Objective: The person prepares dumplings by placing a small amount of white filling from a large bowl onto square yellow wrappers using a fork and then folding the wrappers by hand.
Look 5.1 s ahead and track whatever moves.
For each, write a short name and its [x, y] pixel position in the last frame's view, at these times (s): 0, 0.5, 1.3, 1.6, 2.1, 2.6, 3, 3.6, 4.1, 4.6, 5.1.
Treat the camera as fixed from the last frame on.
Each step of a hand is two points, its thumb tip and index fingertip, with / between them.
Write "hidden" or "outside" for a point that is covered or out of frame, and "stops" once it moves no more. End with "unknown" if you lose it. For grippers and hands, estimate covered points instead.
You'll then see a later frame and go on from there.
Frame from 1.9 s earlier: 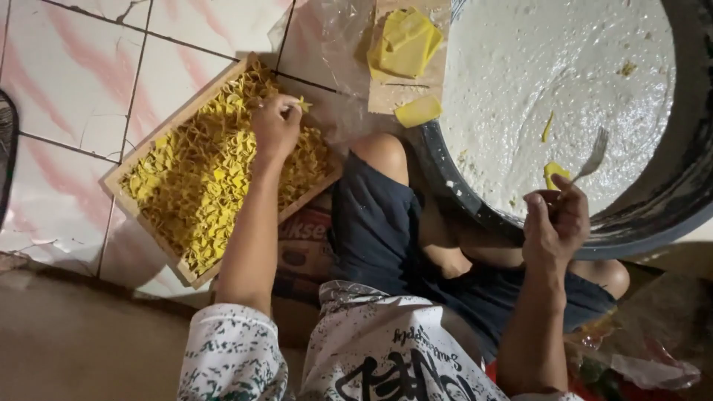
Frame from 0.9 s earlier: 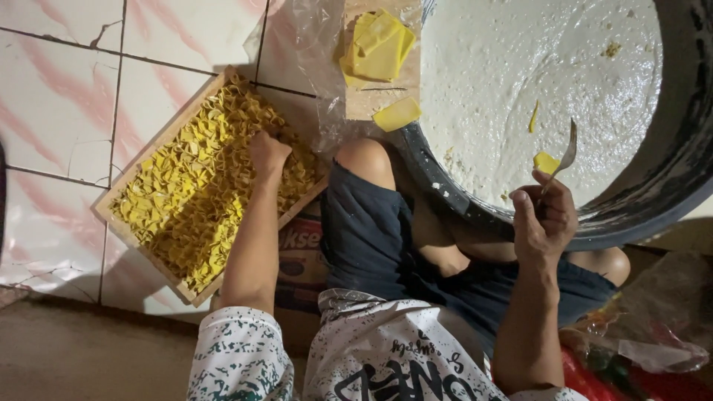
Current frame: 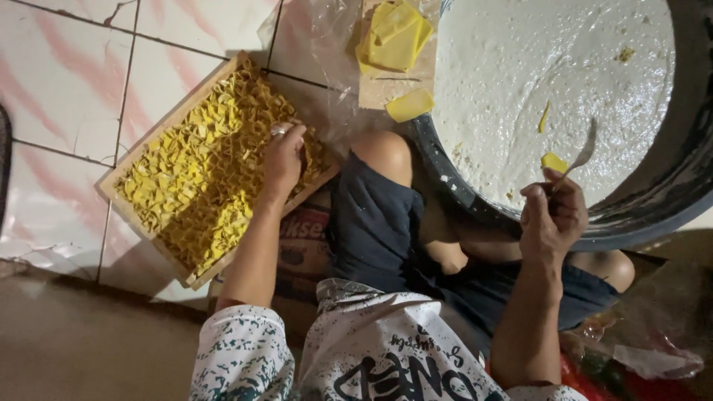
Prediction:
metal fork: [582, 156] [591, 157] [582, 149] [583, 154] [593, 169] [602, 184] [617, 190] [570, 199] [588, 211] [569, 210] [579, 214]
yellow dumpling wrapper: [394, 45] [394, 45] [417, 32] [450, 156] [495, 195] [538, 212] [535, 229] [489, 202] [486, 214] stops
yellow dumpling wrapper: [409, 105] [409, 105] [409, 105] [409, 105] [409, 105] [425, 125] [438, 142] [488, 196] [486, 213] [486, 221] [486, 219]
left hand: [296, 144]/[304, 128] [396, 81]/[398, 72] [410, 38]/[407, 35] [442, 166]/[449, 159] [436, 165]/[436, 163] [426, 108]/[415, 104] [423, 131]/[421, 132] [481, 202]/[477, 197] [491, 209]/[488, 197] [486, 210]/[485, 197] [500, 223]/[492, 202]
right hand: [539, 186]/[547, 174] [548, 187]/[554, 177] [546, 185]/[555, 172] [543, 183]/[536, 171] [511, 197]/[506, 197] [558, 212]/[550, 216] [559, 226]/[557, 226] [498, 220]/[501, 219] [523, 230]/[528, 221] [503, 242]/[506, 240] [513, 237]/[519, 230]

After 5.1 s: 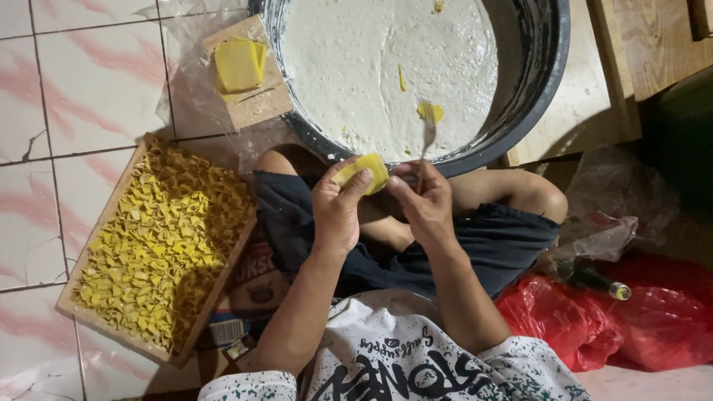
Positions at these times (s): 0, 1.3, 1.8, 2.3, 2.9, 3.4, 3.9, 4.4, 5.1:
metal fork: [428, 136] [422, 129] [436, 118] [426, 123] [438, 96] [389, 124] [415, 140] [392, 136] [416, 142]
yellow dumpling wrapper: [367, 175] [376, 169] [384, 172] [384, 157] [360, 160] [345, 149] [340, 152] [363, 165] [334, 140]
yellow dumpling wrapper: [363, 174] [373, 169] [382, 173] [384, 157] [359, 157] [344, 148] [339, 151] [362, 165] [333, 140]
left hand: [370, 171]/[361, 158] [382, 173]/[379, 170] [392, 178]/[383, 165] [372, 162]/[385, 148] [355, 153]/[352, 151] [335, 146]/[337, 141] [330, 149]/[335, 147] [356, 176]/[353, 160] [323, 136]/[326, 131]
right hand: [389, 178]/[395, 172] [387, 171]/[388, 160] [393, 165]/[394, 158] [391, 172]/[388, 169] [440, 141]/[429, 129] [415, 156]/[405, 138] [447, 151]/[445, 158] [429, 159]/[417, 145] [445, 155]/[436, 151]

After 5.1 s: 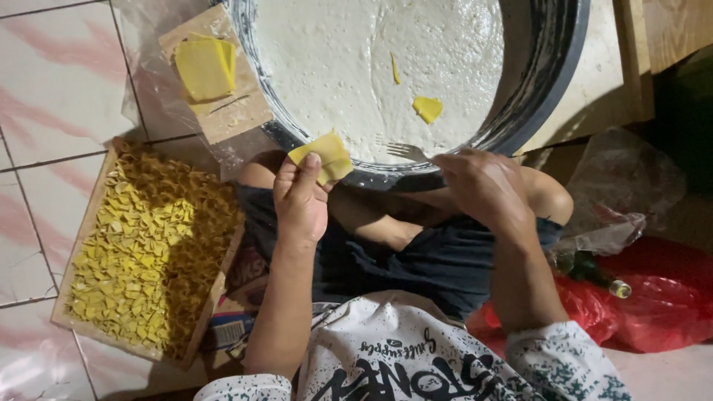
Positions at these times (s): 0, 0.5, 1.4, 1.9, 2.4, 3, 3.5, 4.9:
metal fork: [413, 154] [407, 156] [377, 162] [390, 153] [400, 145] [397, 154] [447, 180] [443, 212]
yellow dumpling wrapper: [323, 158] [315, 168] [346, 148] [335, 153] [320, 161] [332, 157] [342, 167] [379, 200]
yellow dumpling wrapper: [322, 158] [314, 168] [346, 148] [335, 153] [320, 161] [332, 157] [342, 167] [379, 200]
left hand: [311, 155]/[314, 147] [303, 162]/[307, 155] [318, 140]/[332, 136] [307, 143]/[321, 138] [298, 154]/[307, 150] [307, 151]/[319, 149] [318, 160]/[329, 156] [374, 214]/[374, 203]
right hand: [446, 169]/[435, 164] [451, 170]/[437, 169] [408, 193]/[403, 173] [446, 178]/[436, 160] [438, 157]/[424, 157] [442, 174]/[424, 161] [410, 189]/[416, 171] [392, 189]/[392, 184]

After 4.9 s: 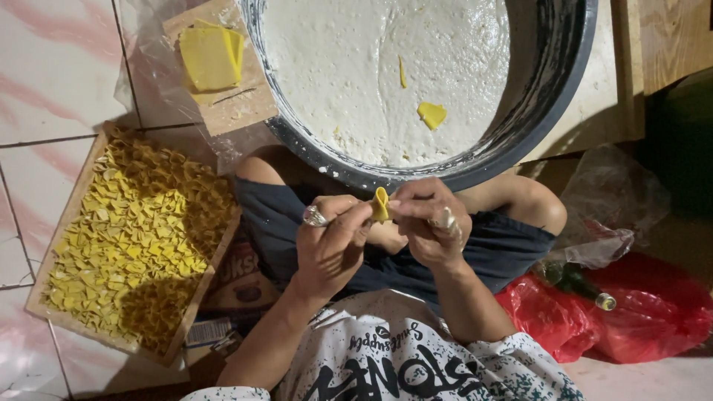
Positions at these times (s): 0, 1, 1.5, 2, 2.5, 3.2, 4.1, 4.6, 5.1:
metal fork: [447, 221] [366, 200] [385, 152] [423, 151] [430, 150] [447, 145] [312, 88] [228, 53] [216, 51]
yellow dumpling wrapper: [381, 204] [330, 212] [228, 184] hidden hidden hidden hidden hidden hidden
yellow dumpling wrapper: [381, 204] [330, 212] [228, 184] hidden hidden hidden hidden hidden hidden
yellow dumpling wrapper: hidden hidden hidden hidden [217, 47] [217, 47] [214, 64] [184, 69] [207, 69]
yellow dumpling wrapper: hidden hidden hidden hidden hidden hidden [207, 64] [172, 68] [190, 66]
left hand: [374, 218]/[375, 207] [298, 232]/[297, 229] [232, 190]/[225, 187] [240, 195]/[244, 216] [227, 199]/[223, 187] [230, 78]/[224, 83] [193, 61]/[198, 63] [141, 63]/[151, 71] [192, 85]/[199, 86]
right hand: [395, 194]/[398, 189] [325, 234]/[330, 195] [355, 193]/[363, 157] [402, 201]/[407, 173] [409, 195]/[422, 181] [427, 189]/[435, 167] [312, 136]/[309, 111] [224, 77]/[221, 70] [199, 87]/[201, 71]

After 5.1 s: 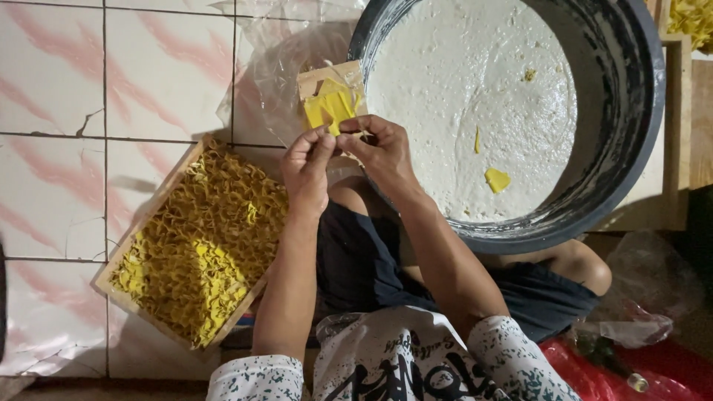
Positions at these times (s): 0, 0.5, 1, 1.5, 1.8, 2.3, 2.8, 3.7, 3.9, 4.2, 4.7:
metal fork: [359, 111] [373, 114] [388, 88] [393, 90] [453, 92] [472, 131] [483, 207] [476, 211] [487, 215] [480, 210] [462, 197]
yellow dumpling wrapper: [332, 117] [345, 121] [351, 136] [368, 129] [425, 134] [398, 173] [393, 187] [393, 194] [388, 194] [394, 190] [429, 181]
yellow dumpling wrapper: [330, 117] [344, 123] [348, 138] [343, 137] [342, 124] [336, 121] stops
left hand: [330, 133]/[330, 133] [342, 140]/[336, 128] [338, 145]/[333, 123] [334, 131]/[336, 133] [335, 115]/[319, 102] [401, 167]/[400, 159] [406, 174]/[407, 166] [397, 173]/[403, 173] [391, 174]/[395, 171] [388, 169]/[397, 164] [409, 161]/[424, 156]
right hand: [338, 137]/[341, 124] [353, 139]/[355, 128] [363, 137]/[366, 126] [375, 129]/[376, 131] [428, 128]/[431, 135] [471, 182]/[472, 158] [527, 218]/[521, 228] [513, 224]/[507, 230] [517, 232]/[514, 238] [509, 219]/[495, 209] [489, 233]/[487, 214]

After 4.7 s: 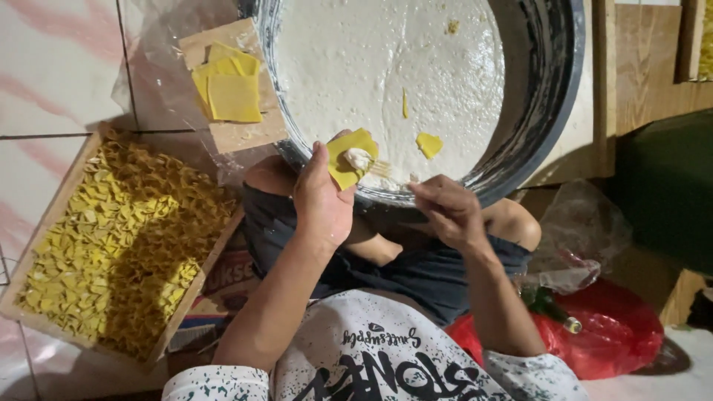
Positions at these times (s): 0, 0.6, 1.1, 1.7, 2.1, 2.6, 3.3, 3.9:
metal fork: [387, 172] [407, 181] [380, 177] [446, 180] [472, 188] [475, 201] [335, 205] [439, 180]
yellow dumpling wrapper: [351, 158] [340, 167] [352, 170] [378, 207] [398, 208] [386, 230] [296, 236] hidden
left hand: [317, 139]/[337, 132] [317, 146]/[330, 143] [329, 150]/[342, 145] [363, 192]/[376, 181] [383, 226]/[379, 200] [375, 217]/[360, 209] [219, 220]/[214, 211] [219, 188]/[208, 198]
right hand: [416, 207]/[413, 187] [440, 191]/[434, 196] [420, 220]/[414, 196] [395, 210]/[399, 200] [411, 209]/[417, 198] [387, 226]/[409, 183] [318, 245]/[320, 199] [412, 210]/[421, 184]

